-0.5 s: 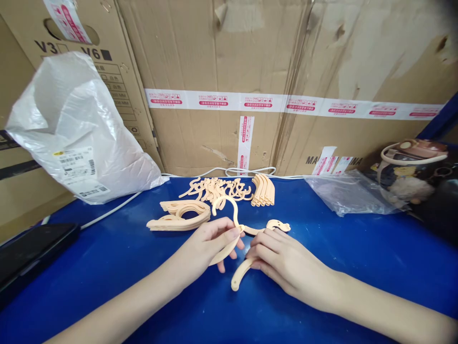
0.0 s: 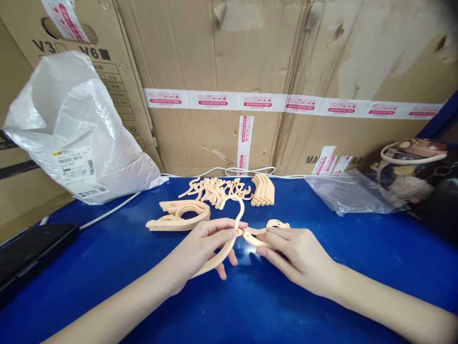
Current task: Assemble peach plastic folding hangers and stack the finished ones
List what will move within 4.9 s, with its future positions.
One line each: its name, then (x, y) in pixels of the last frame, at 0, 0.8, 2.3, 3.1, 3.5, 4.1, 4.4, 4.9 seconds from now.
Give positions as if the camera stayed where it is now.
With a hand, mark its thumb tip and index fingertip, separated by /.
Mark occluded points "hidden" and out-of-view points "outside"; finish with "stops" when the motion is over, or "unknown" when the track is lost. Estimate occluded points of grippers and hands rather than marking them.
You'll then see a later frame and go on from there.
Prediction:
peach plastic hanger hook: (240, 206) (245, 216) (249, 217) (251, 227) (260, 216) (273, 224) (274, 224) (275, 228)
peach curved hanger arm: (213, 262) (214, 271) (206, 253) (219, 261) (259, 272) (278, 242) stops
peach curved hanger arm: (268, 246) (267, 254) (264, 232) (259, 224) (266, 210) (271, 214) stops
small peach hanger end clip: (258, 230) (258, 230) (258, 230) (258, 230) (258, 230) (270, 234) (246, 243) (243, 236)
small peach hanger end clip: (278, 225) (278, 225) (278, 225) (278, 225) (278, 225) (278, 225) (247, 229) (244, 233)
left hand: (245, 227)/(249, 227) (249, 242)/(254, 243) (251, 248)/(237, 263) (252, 273)/(256, 258) (253, 281)/(263, 270) (266, 281)/(265, 234) (251, 263)/(229, 257) (242, 247)/(247, 236)
right hand: (261, 251)/(255, 248) (259, 256)/(255, 254) (267, 242)/(263, 233) (263, 253)/(254, 244) (271, 225)/(273, 233) (284, 215)/(286, 221) (288, 215)/(287, 220) (268, 236)/(273, 233)

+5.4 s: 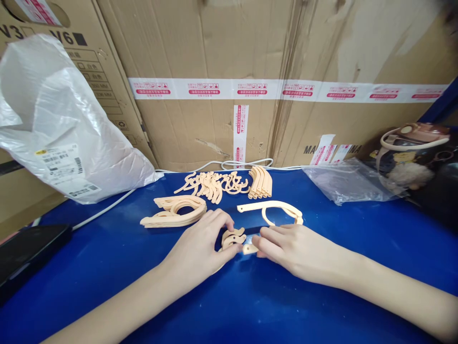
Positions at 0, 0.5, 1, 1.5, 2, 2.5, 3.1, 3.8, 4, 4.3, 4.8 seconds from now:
peach plastic hanger hook: (268, 217) (269, 216) (270, 214) (271, 214) (270, 217) (268, 218) (265, 226) stops
peach curved hanger arm: (268, 248) (267, 241) (267, 236) (266, 237) (266, 245) (265, 246) (264, 251) (263, 253) stops
peach curved hanger arm: (270, 204) (273, 202) (274, 201) (274, 201) (274, 203) (272, 205) (268, 214) stops
small peach hanger end clip: (232, 242) (228, 243) (229, 240) (234, 239) (235, 243) (235, 244) (233, 253) (230, 255) (230, 256) (230, 257) (229, 260)
small peach hanger end clip: (233, 233) (233, 235) (231, 221) (238, 231) (234, 238) (234, 239) (230, 236) stops
left hand: (237, 241)/(231, 237) (240, 235)/(234, 248) (233, 221)/(230, 237) (239, 234)/(240, 245) (245, 250)/(229, 257) (243, 251)/(231, 256) (241, 255)/(231, 245) (240, 256)/(231, 252) (240, 257)/(229, 257) (240, 256)/(230, 256) (240, 258)/(225, 264)
right hand: (259, 253)/(259, 250) (261, 245)/(256, 239) (261, 243)/(249, 233) (262, 244)/(250, 234) (261, 253)/(248, 239) (259, 253)/(247, 240) (258, 256)/(249, 255) (256, 259)/(248, 254) stops

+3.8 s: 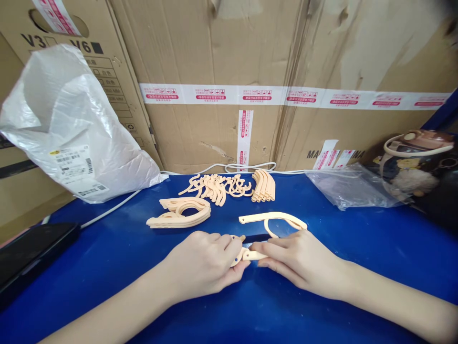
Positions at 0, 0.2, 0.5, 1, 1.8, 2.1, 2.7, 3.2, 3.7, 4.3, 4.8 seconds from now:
peach plastic hanger hook: (269, 228) (269, 228) (269, 228) (269, 229) (268, 226) (263, 219) (263, 219) (260, 213) (260, 212) (255, 234) (254, 253)
peach curved hanger arm: (268, 255) (268, 256) (268, 257) (269, 257) (265, 254) (266, 247) (269, 256) (261, 283) (256, 291) (263, 269) (266, 288)
peach curved hanger arm: (273, 215) (272, 216) (273, 216) (273, 216) (271, 212) (266, 208) (266, 208) (265, 207) (267, 207) (262, 225) (265, 247)
small peach hanger end clip: (238, 256) (237, 257) (237, 258) (236, 261) (235, 261) (229, 254) (234, 266) (227, 283) (240, 290) hidden hidden
small peach hanger end clip: (235, 238) (235, 238) (235, 238) (234, 239) (232, 238) (237, 238) (235, 238) (236, 242) (245, 245) (255, 248) (241, 239)
left hand: (246, 257)/(237, 254) (247, 258)/(235, 258) (246, 258)/(236, 257) (246, 259)/(231, 265) (244, 264)/(236, 265) (243, 256)/(228, 263) (241, 262)/(232, 269) (241, 250)/(243, 253) (247, 261)/(248, 254) (244, 266)/(256, 266) (247, 279)/(256, 279)
right hand: (262, 261)/(253, 256) (262, 262)/(252, 255) (261, 262)/(252, 255) (262, 263)/(252, 256) (261, 260)/(247, 249) (275, 238)/(269, 232) (272, 217)/(269, 225) (273, 223)/(262, 223) (267, 226)/(263, 224) (274, 240)/(266, 245) (265, 242)/(255, 238)

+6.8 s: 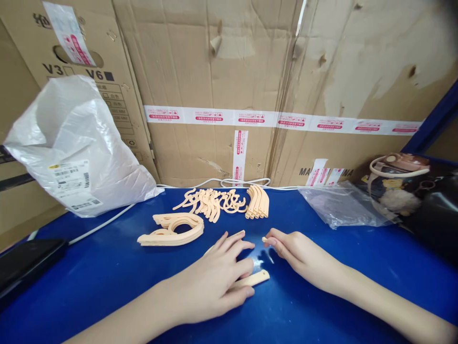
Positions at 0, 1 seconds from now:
peach curved hanger arm: (243, 282) (238, 272)
small peach hanger end clip: (267, 241) (264, 260)
left hand: (253, 295)/(245, 289) (248, 276)/(254, 276)
right hand: (268, 239)/(273, 254) (261, 264)/(270, 272)

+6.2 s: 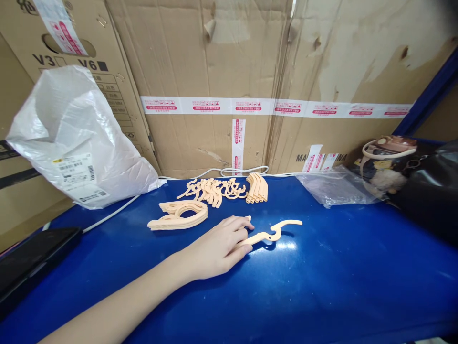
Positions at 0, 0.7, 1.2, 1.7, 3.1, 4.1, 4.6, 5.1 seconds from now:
peach plastic hanger hook: hidden hidden hidden (238, 232) (247, 235) (250, 221) (247, 226) (211, 204)
peach curved hanger arm: (233, 222) (235, 221) (231, 217) (227, 220) (231, 249) (252, 242) (252, 243) (219, 218)
peach curved hanger arm: (245, 244) (243, 243) (242, 241) (255, 256) (258, 254) (256, 210) (255, 211) (221, 192)
small peach hanger end clip: hidden hidden hidden hidden (239, 231) (241, 234) (241, 234) (204, 212)
small peach hanger end clip: (279, 229) (278, 228) (273, 217) (257, 233) (257, 230) (241, 217) hidden hidden
left hand: (252, 247)/(248, 256) (251, 247)/(246, 256) (252, 243)/(245, 251) (234, 238)/(247, 231) (231, 232)/(254, 226) (246, 246)/(250, 212) (253, 250)/(253, 212) (218, 224)/(224, 189)

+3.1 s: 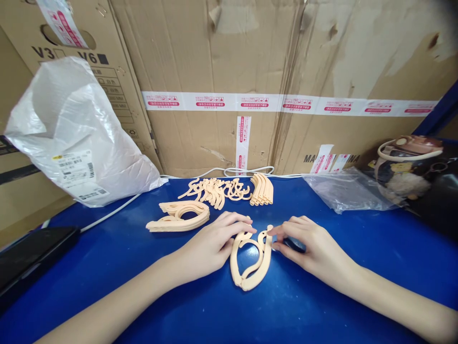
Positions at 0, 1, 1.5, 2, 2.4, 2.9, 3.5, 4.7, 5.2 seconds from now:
peach plastic hanger hook: (251, 244) (255, 228) (252, 234) (212, 209) (177, 204) (183, 208) stops
peach curved hanger arm: (234, 259) (258, 252) (258, 255) (221, 225) (183, 214) (188, 219) (190, 218) (186, 218) (186, 218)
peach curved hanger arm: (264, 266) (263, 216) (261, 217) (224, 195) (185, 194) (189, 200) (192, 199) (188, 200) (188, 200)
small peach hanger end clip: (243, 238) (245, 243) (246, 244) (205, 217) (169, 210) (174, 214) (176, 213) (171, 213) (171, 213)
small peach hanger end clip: (263, 239) (246, 223) hidden hidden hidden hidden hidden (174, 202) (174, 202)
left hand: (234, 239)/(259, 234) (251, 257)/(255, 218) (258, 264)/(260, 218) (220, 231)/(228, 192) (181, 218)/(187, 192) (186, 222)/(192, 198) (190, 219)/(193, 198) (169, 219)/(176, 197) (169, 218)/(175, 196)
right hand: (274, 243)/(271, 242) (276, 227)/(284, 241) (275, 231)/(278, 244) (268, 214)/(258, 224) (265, 253)/(253, 234) stops

